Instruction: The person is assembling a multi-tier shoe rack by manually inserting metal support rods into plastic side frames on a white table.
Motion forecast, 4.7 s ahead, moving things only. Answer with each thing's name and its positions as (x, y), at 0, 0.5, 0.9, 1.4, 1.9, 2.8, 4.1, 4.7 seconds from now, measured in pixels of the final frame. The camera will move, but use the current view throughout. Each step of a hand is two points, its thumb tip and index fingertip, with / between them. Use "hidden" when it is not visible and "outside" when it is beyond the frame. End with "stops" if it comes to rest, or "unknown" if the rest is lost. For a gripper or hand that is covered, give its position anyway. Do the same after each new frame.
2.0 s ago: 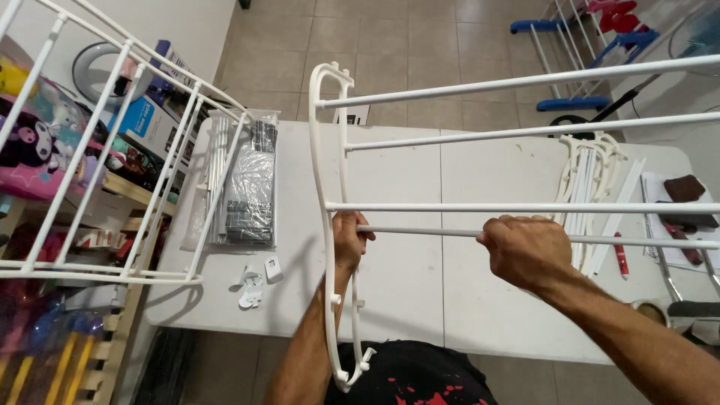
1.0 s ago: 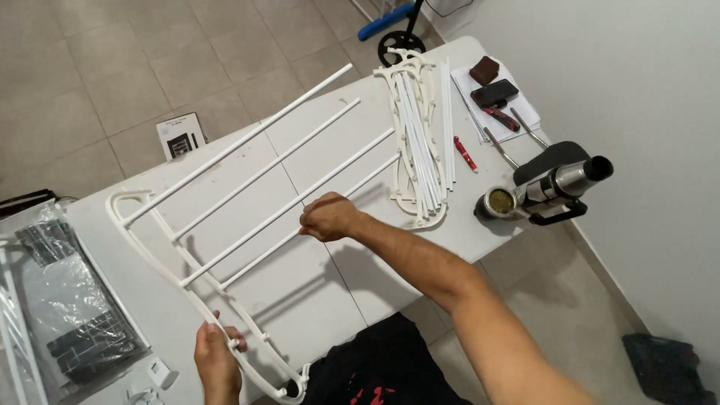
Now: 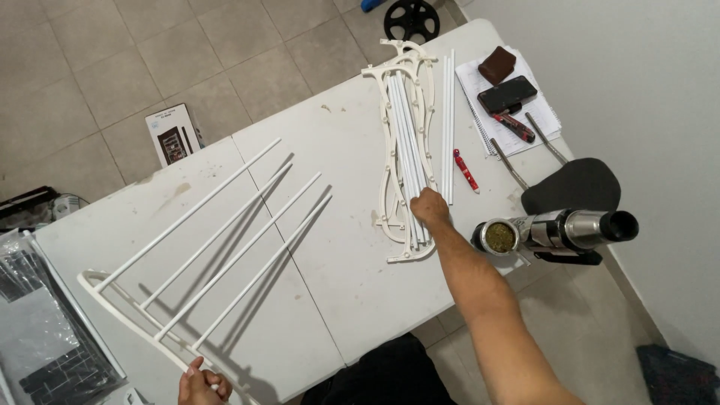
white plastic side frame with rods: (158, 335) (178, 335) (191, 347) (175, 354) (171, 361) (179, 363) (194, 318) (185, 329)
white metal rod: (264, 271) (272, 272) (272, 278) (265, 296) (262, 297) (270, 301) (278, 252) (272, 245)
white metal rod: (415, 158) (422, 137) (325, 281) (309, 315) (302, 306) (303, 311) (296, 273) (281, 266)
left hand: (191, 370)/(201, 360) (203, 369)/(210, 360) (195, 366)/(209, 355) (176, 371)/(198, 367) (168, 373)/(196, 367) (178, 375)/(199, 366) (219, 351)/(231, 349) (212, 357)/(228, 354)
right hand: (416, 199)/(420, 202) (423, 201)/(429, 219) (357, 289)/(350, 281) (315, 319)/(317, 311) (311, 303)/(310, 300) (294, 313)/(298, 311) (316, 268)/(318, 255) (417, 210)/(424, 214)

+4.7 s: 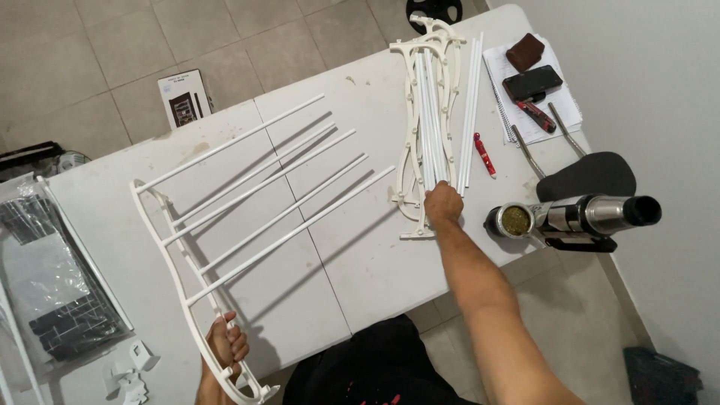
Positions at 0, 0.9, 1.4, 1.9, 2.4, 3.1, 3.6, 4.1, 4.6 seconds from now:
white plastic side frame with rods: (193, 287) (185, 309) (183, 315) (185, 315) (198, 303) (194, 309) (191, 318) (192, 323) (198, 315)
white metal rod: (283, 214) (278, 196) (277, 204) (277, 204) (288, 224) (282, 225) (274, 220) (277, 232) (280, 236)
white metal rod: (290, 235) (285, 214) (291, 221) (293, 223) (310, 236) (306, 238) (296, 235) (301, 248) (306, 253)
white metal rod: (434, 129) (448, 176) (352, 298) (336, 300) (324, 269) (318, 262) (313, 268) (318, 274) (322, 283)
left hand: (218, 316)/(234, 315) (213, 323)/(226, 322) (210, 336)/(226, 332) (211, 338)/(228, 331) (225, 331)/(238, 331) (223, 337)/(235, 338) (222, 340)/(234, 341) (223, 341)/(234, 344) (224, 336)/(236, 341)
right hand: (429, 192)/(436, 197) (453, 193)/(441, 203) (358, 304)/(358, 293) (340, 303)/(343, 297) (317, 270)/(331, 268) (307, 270)/(320, 265) (296, 285)/(301, 276) (296, 288)/(304, 280) (286, 294)/(311, 293)

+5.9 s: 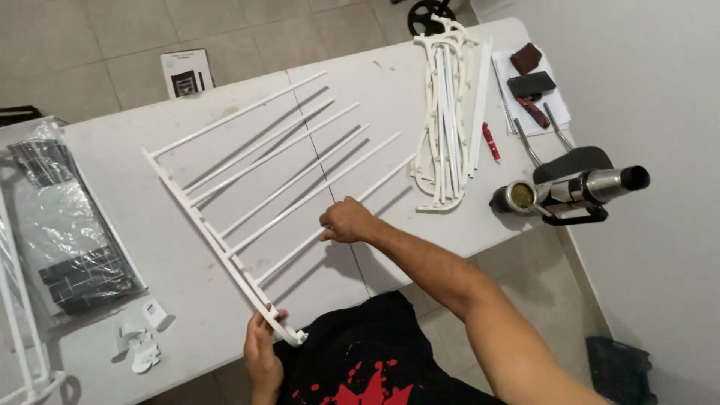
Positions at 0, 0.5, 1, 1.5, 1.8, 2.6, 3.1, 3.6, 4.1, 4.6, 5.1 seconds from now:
white plastic side frame with rods: (219, 247) (203, 221) (202, 225) (200, 238) (190, 240) (186, 243) (190, 247) (194, 240) (206, 242) (202, 237) (206, 220)
white metal rod: (295, 181) (282, 170) (283, 172) (283, 179) (277, 187) (277, 192) (280, 197) (283, 188) (292, 188) (285, 184) (294, 180)
white metal rod: (313, 196) (296, 183) (294, 192) (301, 191) (298, 199) (301, 202) (302, 212) (310, 199) (319, 199) (312, 191) (318, 193)
white metal rod: (335, 220) (316, 211) (315, 216) (316, 222) (309, 232) (311, 235) (312, 244) (319, 232) (326, 232) (322, 226) (323, 224)
white metal rod: hidden hidden (449, 117) (432, 121) (340, 225) (352, 266) (346, 259) (352, 247) (356, 249) (353, 246) (350, 247)
left hand: (261, 321)/(269, 304) (256, 293)/(267, 299) (252, 294)/(260, 293) (232, 296)/(251, 301) (217, 302)/(243, 301) (212, 304)/(243, 304) (216, 305)/(245, 310) (231, 302)/(258, 301) (240, 300)/(262, 302) (234, 293)/(257, 298) (231, 313)/(253, 305)
right hand: (318, 240)/(337, 231) (415, 185)/(417, 183) (449, 181)/(446, 184) (438, 161)/(430, 166) (361, 230)/(354, 219) (356, 268)/(358, 265) (340, 257)/(353, 259) (327, 267)/(338, 258) (325, 270)/(337, 262) (317, 263)/(337, 262) (318, 272)/(327, 265)

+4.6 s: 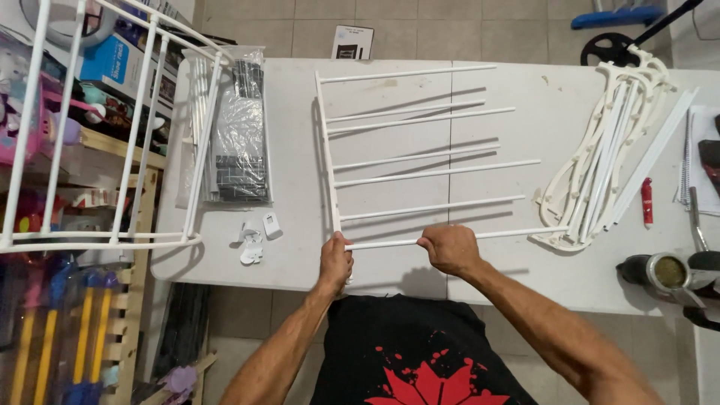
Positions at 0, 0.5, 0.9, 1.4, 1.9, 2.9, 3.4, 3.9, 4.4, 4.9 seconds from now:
white plastic side frame with rods: (332, 177) (339, 164) (339, 156) (352, 139) (359, 130) (329, 151) (330, 149) (328, 148) (331, 158) (336, 154)
white metal rod: (416, 158) (423, 158) (424, 149) (438, 125) (451, 117) (431, 147) (434, 142) (430, 145) hidden hidden
white metal rod: (438, 173) (441, 178) (439, 161) (441, 128) (449, 109) (452, 136) (454, 131) (450, 136) (448, 130) (443, 138)
white metal rod: (433, 208) (433, 208) (433, 198) (443, 171) (444, 176) (446, 188) (448, 181) (445, 186) stops
white metal rod: (456, 237) (452, 237) (452, 218) (449, 182) (453, 160) (476, 183) (477, 176) (474, 182) (473, 178) (465, 181)
white metal rod: hidden hidden hidden hidden (624, 149) (490, 260) (470, 255) (479, 230) (478, 231) (460, 232)
left hand: (337, 233)/(352, 246) (328, 248)/(344, 252) (353, 259)/(343, 241) (363, 219)/(364, 218) (361, 209)/(364, 210) (323, 217)/(339, 220) (323, 216)/(340, 220) (322, 219)/(339, 224) (339, 228)/(351, 234) (353, 231)/(349, 223)
right hand: (416, 239)/(433, 246) (415, 246)/(423, 245) (422, 225)/(428, 219) (561, 226)/(562, 226) (599, 215)/(593, 217) (455, 260)/(450, 247) (434, 253)/(429, 247) (428, 231)/(426, 237) (416, 236)/(423, 239) (409, 231)/(423, 239)

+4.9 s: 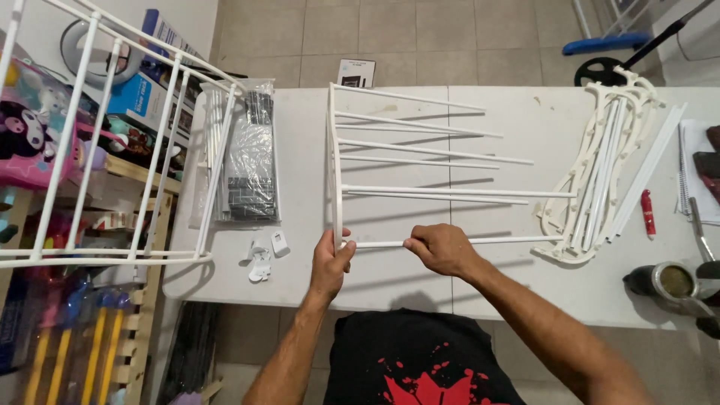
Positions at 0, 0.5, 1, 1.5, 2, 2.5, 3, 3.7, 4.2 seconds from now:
white plastic side frame with rods: (335, 169) (365, 170) (385, 146) (450, 97) (495, 215) (409, 234) (392, 217) (398, 206) (404, 216)
white metal rod: (458, 191) (483, 160) hidden hidden hidden hidden hidden hidden hidden
white metal rod: (456, 241) (503, 219) (493, 131) (525, 85) (553, 44) (584, 137) (468, 181) (409, 253) (442, 278)
left hand: (351, 241)/(349, 235) (405, 245)/(403, 236) (338, 170)/(356, 160) (444, 182)/(440, 179) (420, 229)/(410, 232) (408, 205)/(399, 190) (333, 268)/(346, 265) (370, 269)/(367, 280) (374, 215)/(372, 207)
right hand: (406, 240)/(420, 249) (376, 216)/(389, 197) (468, 189)/(466, 171) (506, 226)/(515, 213) (592, 239)/(552, 233) (406, 293)/(409, 291) (399, 278)/(398, 286) (404, 247)/(406, 238) (428, 268)/(432, 270)

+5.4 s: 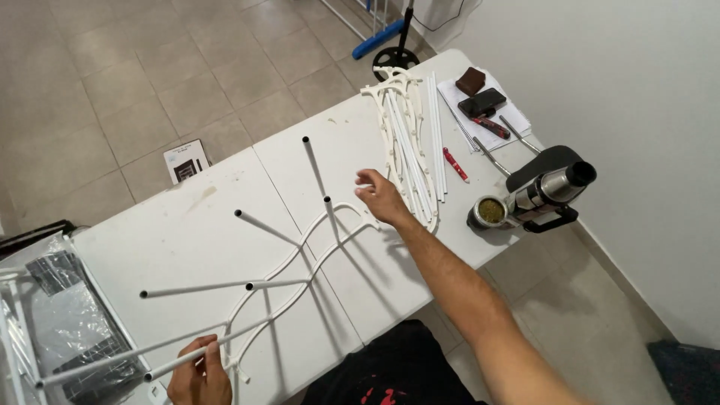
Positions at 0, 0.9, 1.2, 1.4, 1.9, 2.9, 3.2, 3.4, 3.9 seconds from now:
white plastic side frame: (405, 152) (412, 150) (414, 147) (426, 88) (488, 105) (252, 264) (196, 251) (229, 213) (313, 250)
left hand: (210, 341)/(214, 339) (320, 359)/(308, 350) (330, 348)/(318, 336) (329, 345)/(322, 342) (364, 322)/(340, 288) outside outside outside outside
right hand: (360, 190)/(359, 176) (436, 193)/(436, 195) (438, 187)/(442, 193) (445, 185)/(446, 192) (407, 244)/(402, 249) (277, 400)/(296, 354) (197, 370)/(187, 324) (222, 348)/(211, 335) (339, 243)/(358, 218)

